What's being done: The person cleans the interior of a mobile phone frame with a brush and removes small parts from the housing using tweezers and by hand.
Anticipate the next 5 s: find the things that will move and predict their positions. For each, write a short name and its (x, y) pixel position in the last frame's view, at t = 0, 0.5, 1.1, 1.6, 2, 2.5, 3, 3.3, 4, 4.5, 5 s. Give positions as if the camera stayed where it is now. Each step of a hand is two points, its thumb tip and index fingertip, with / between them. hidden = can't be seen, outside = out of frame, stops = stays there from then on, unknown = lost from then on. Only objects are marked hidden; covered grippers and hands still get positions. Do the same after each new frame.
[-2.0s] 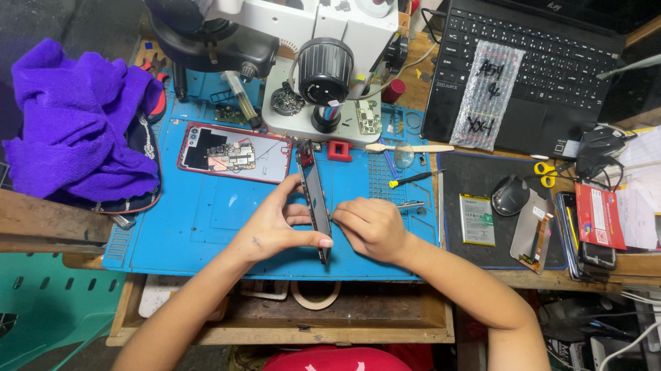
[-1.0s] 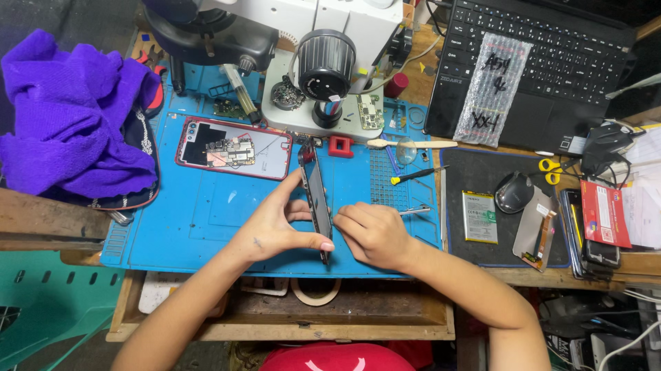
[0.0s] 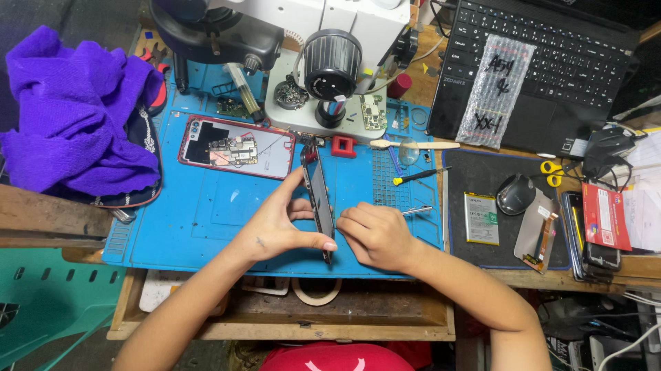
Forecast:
black and grey phone frame: (318, 202) (318, 201) (319, 199) (317, 198) (319, 199) (319, 199) (321, 200) (320, 203) (323, 213) stops
slim metal utility knife: (403, 212) (402, 211) (406, 216) (406, 219) (406, 208) (408, 211) (407, 214) (410, 215) (411, 208) (411, 214) (404, 227)
left hand: (330, 250)/(322, 170) (331, 253)/(324, 170) (332, 251)/(325, 174) (332, 253)/(323, 170) (334, 255)/(327, 174) (333, 258)/(327, 177) (339, 263)/(330, 179) (339, 259)/(329, 178) (340, 257)/(329, 191) stops
right hand: (344, 233)/(340, 224) (344, 234)/(340, 225) (345, 230)/(341, 221) (344, 225)/(341, 218) (348, 229)/(342, 222) (347, 226)/(344, 220) (348, 233)/(342, 225) (347, 224)/(346, 217) (347, 214)/(346, 207) (346, 218)/(343, 211) (346, 250)/(343, 245)

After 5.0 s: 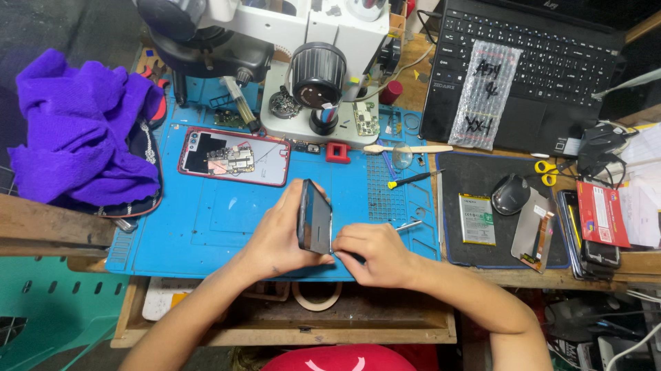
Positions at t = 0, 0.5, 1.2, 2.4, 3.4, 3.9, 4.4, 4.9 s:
black and grey phone frame: (316, 218) (313, 218) (314, 219) (320, 279) (325, 292) (327, 295) (322, 293) (292, 288)
slim metal utility knife: (397, 229) (403, 213) (403, 214) (408, 230) (409, 243) (406, 268) (406, 270) hidden
left hand: (333, 260)/(316, 193) (333, 262)/(319, 195) (334, 264)/(322, 196) (338, 273)/(319, 266) (334, 278)/(335, 294) (334, 289)/(342, 297) (334, 288)/(321, 296) (339, 302)/(270, 252)
right hand: (341, 253)/(337, 249) (340, 215)/(340, 209) (340, 220)/(339, 216) (348, 241)/(343, 234) (346, 251)/(342, 246) (346, 287)/(341, 277) (340, 277)/(339, 273) (378, 226)/(375, 221)

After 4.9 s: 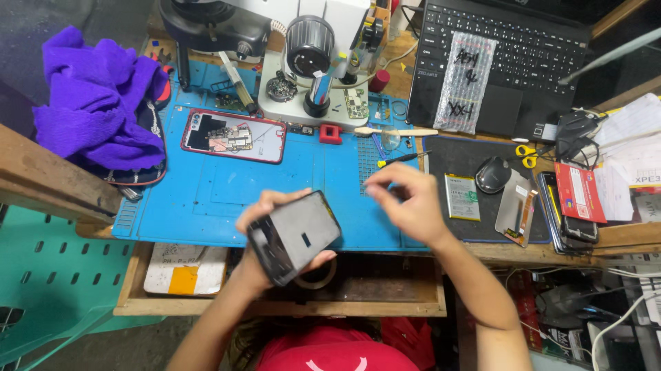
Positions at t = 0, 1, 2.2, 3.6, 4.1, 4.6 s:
black and grey phone frame: (294, 236) (314, 175) (326, 146) (318, 135) (317, 134) (323, 148)
cream toothbrush: (397, 132) (397, 132) (397, 132) (412, 129) (445, 110) (402, 134)
left hand: (337, 252)/(274, 201) (334, 209)/(286, 156) (311, 188)/(339, 140) (307, 109)/(337, 137) (305, 111)/(331, 140) (314, 128)/(338, 156)
right hand: (374, 190)/(370, 185) (360, 182)/(359, 174) (346, 175)/(336, 139) (410, 134)/(409, 120) (454, 109)/(453, 105) (393, 134)/(401, 127)

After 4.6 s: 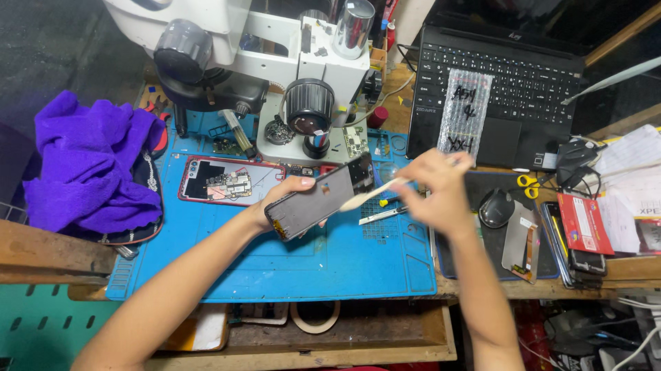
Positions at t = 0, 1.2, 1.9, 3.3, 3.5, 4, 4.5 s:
black and grey phone frame: (320, 197) (328, 204) (325, 193) (302, 212) (304, 210) (326, 222) (330, 226)
cream toothbrush: (398, 182) (351, 217) (410, 193) (383, 219) (407, 175) (409, 182) (393, 189)
left hand: (310, 180)/(335, 203) (317, 185)/(344, 196) (300, 218)/(346, 181) (301, 258)/(337, 196) (305, 254)/(338, 192) (338, 250)/(340, 194) (338, 244)/(342, 206)
right hand: (389, 187)/(396, 179) (350, 223)/(364, 222) (396, 197)/(413, 185) (376, 226)/(393, 208) (388, 185)/(406, 175) (397, 190)/(411, 176) (380, 201)/(394, 187)

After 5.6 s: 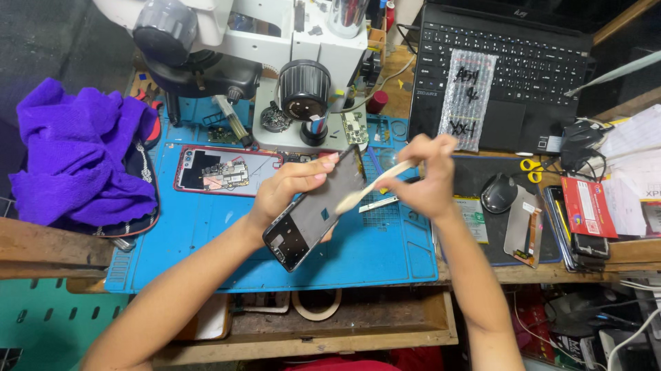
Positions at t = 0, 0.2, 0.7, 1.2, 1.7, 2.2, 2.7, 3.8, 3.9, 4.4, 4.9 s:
black and grey phone frame: (315, 208) (315, 209) (312, 204) (317, 206) (311, 197) (343, 200) (341, 189) (287, 174) (288, 175) (289, 177) (292, 179)
cream toothbrush: (393, 173) (380, 189) (416, 171) (350, 217) (364, 215) (410, 153) (391, 167) (405, 179) (388, 200) (377, 202) (366, 210)
left hand: (338, 224)/(323, 181) (331, 233)/(318, 184) (334, 222)/(312, 183) (326, 215)/(317, 199) (316, 194)/(307, 195) (344, 208)/(336, 174) (316, 162)/(364, 180) (239, 179)/(318, 155) (240, 178)/(318, 156) (246, 194)/(317, 156) (249, 193)/(322, 160)
right hand: (372, 189)/(405, 158) (364, 200)/(401, 163) (405, 178)/(439, 144) (348, 228)/(367, 178) (354, 226)/(359, 189) (376, 174)/(373, 171) (368, 179)/(381, 159) (381, 196)/(418, 175) (366, 221)/(399, 193) (357, 217)/(385, 197) (352, 225)/(380, 206)

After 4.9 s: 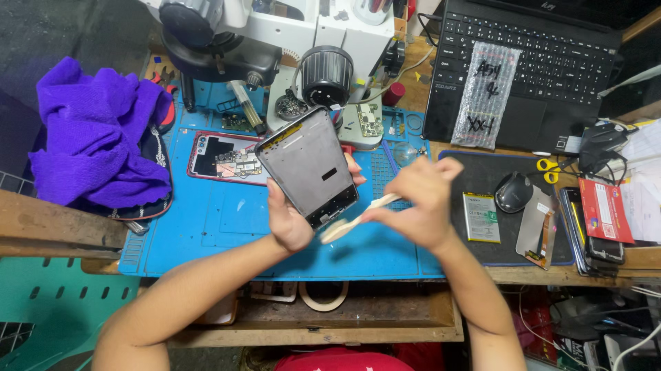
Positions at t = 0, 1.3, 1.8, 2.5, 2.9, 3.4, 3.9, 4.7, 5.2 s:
black and grey phone frame: (308, 169) (349, 186) (362, 193) (340, 177) (334, 173) (356, 164) (368, 201) (374, 202) (377, 211)
cream toothbrush: (380, 204) (438, 184) (469, 222) (474, 209) (431, 174) (426, 187) (385, 206) (483, 145) (469, 149)
left hand: (263, 182)/(338, 151) (298, 169)/(384, 185) (297, 182)/(409, 200) (293, 197)/(382, 176) (299, 210)/(359, 153) (320, 145)/(379, 154) (361, 166)/(391, 198) (365, 171)/(397, 198) (371, 177)/(396, 206)
right hand: (365, 219)/(395, 201) (404, 195)/(429, 183) (406, 228)/(425, 224) (470, 199)/(457, 188) (401, 186)/(431, 173) (401, 197)/(433, 187) (371, 214)/(408, 192) (448, 148)/(478, 146) (441, 157)/(466, 149)

